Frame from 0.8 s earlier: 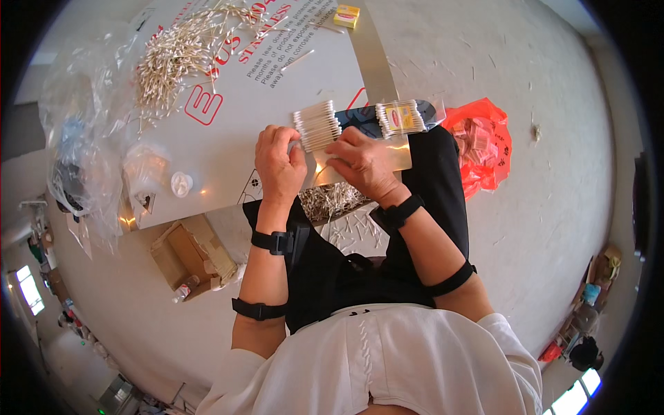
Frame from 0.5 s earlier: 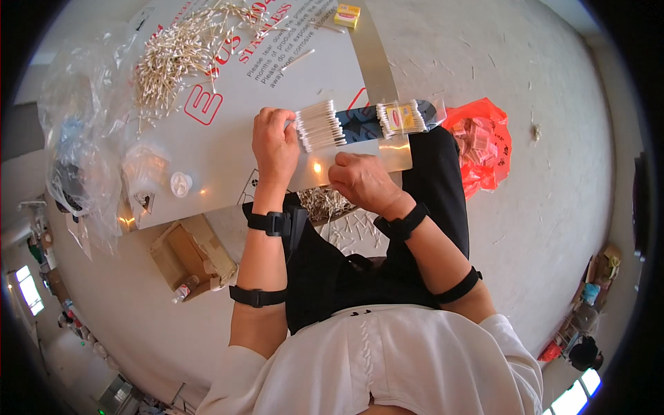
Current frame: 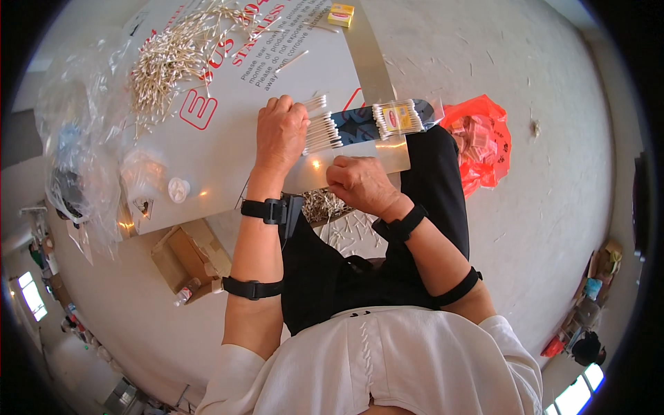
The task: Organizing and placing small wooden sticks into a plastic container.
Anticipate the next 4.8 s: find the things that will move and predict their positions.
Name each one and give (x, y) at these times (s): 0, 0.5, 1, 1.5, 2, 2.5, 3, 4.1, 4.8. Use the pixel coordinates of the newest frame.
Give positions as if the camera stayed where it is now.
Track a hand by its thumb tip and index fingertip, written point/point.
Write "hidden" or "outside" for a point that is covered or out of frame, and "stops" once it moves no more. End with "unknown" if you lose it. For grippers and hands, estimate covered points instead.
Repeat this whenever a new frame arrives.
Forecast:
left hand: (305, 122)/(303, 121) (300, 119)/(299, 118) (312, 139)/(307, 137) (290, 122)/(295, 102) (305, 125)/(309, 111) (284, 116)/(277, 94) (276, 145)/(262, 122) unknown
right hand: (333, 186)/(338, 182) (332, 185)/(337, 180) (338, 134)/(334, 140) (338, 193)/(339, 187) (342, 182)/(343, 181) (344, 101)/(336, 83) (357, 133)/(357, 120) (350, 148)/(349, 142) (348, 137)/(347, 128)

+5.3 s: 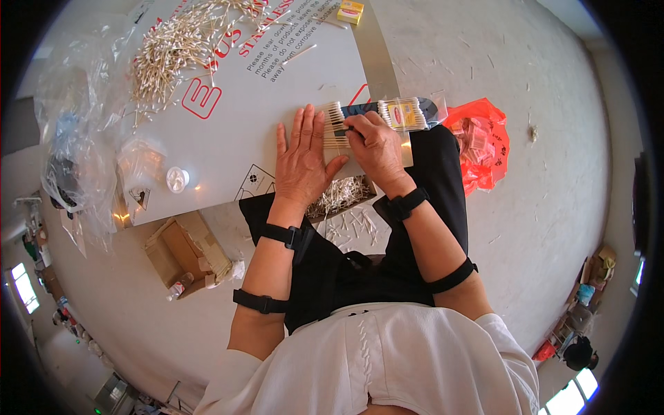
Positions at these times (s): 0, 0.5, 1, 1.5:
right hand: (350, 132)/(348, 123) (349, 125)/(347, 117) (348, 122)/(345, 115) (346, 120)/(344, 110)

